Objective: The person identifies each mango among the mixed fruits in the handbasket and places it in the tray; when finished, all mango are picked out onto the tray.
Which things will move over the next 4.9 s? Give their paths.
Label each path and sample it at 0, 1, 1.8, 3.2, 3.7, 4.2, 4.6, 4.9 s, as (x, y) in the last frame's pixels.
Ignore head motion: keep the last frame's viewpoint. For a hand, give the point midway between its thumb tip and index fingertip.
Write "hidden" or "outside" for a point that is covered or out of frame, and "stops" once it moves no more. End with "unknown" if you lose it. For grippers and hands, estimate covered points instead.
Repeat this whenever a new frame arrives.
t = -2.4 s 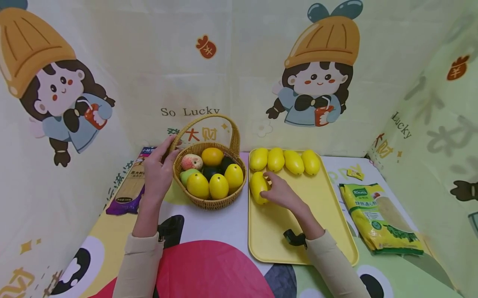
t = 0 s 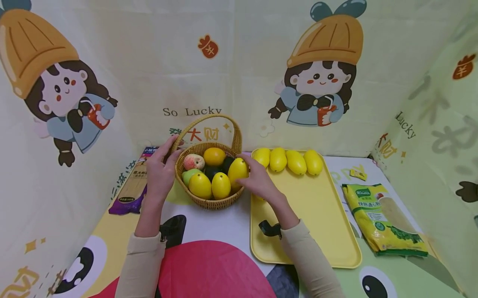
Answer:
yellow mango: (238, 172) (255, 173) (282, 179) (281, 184) stops
yellow mango: (221, 185) (221, 185) (221, 185) (221, 185) (221, 185) (233, 185) (231, 186) (230, 187)
right hand: (235, 168) (259, 174) (286, 179) (278, 177) (257, 175) (234, 176) (229, 179) (227, 179)

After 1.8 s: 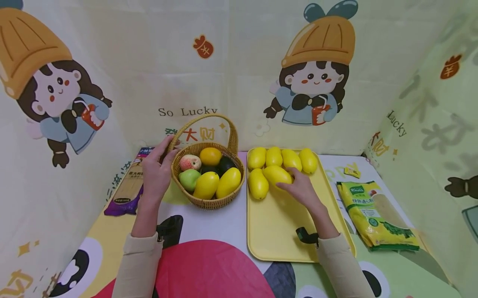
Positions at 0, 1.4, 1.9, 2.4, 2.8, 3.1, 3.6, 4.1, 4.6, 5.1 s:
yellow mango: (229, 182) (229, 182) (229, 182) (230, 181) (228, 183) (226, 184) (221, 186) (223, 183) (231, 180) (243, 180)
right hand: (282, 178) (274, 176) (253, 174) (230, 175) (225, 178) (224, 179) (217, 184) (220, 180) (232, 178) (246, 180)

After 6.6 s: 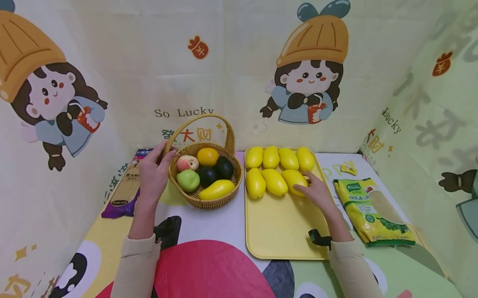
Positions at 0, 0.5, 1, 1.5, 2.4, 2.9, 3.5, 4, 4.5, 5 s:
yellow mango: (217, 190) (217, 190) (217, 190) (217, 190) (214, 190) (213, 191) (211, 190) (212, 187) (218, 185) (230, 177)
right hand: (299, 181) (296, 179) (289, 173) (263, 171) (220, 186) (215, 190) (212, 191) (211, 186) (218, 184) (229, 177)

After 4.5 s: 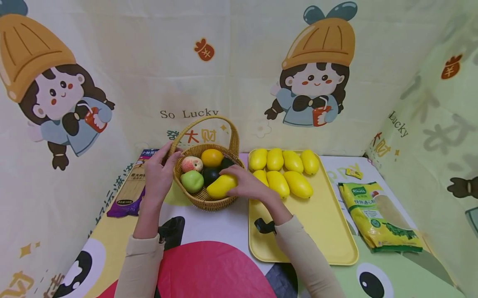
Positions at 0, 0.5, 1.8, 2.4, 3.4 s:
yellow mango: (222, 186) (234, 179) (283, 173) (306, 172) (317, 182)
right hand: (222, 186) (233, 179) (286, 174) (311, 173) (324, 182)

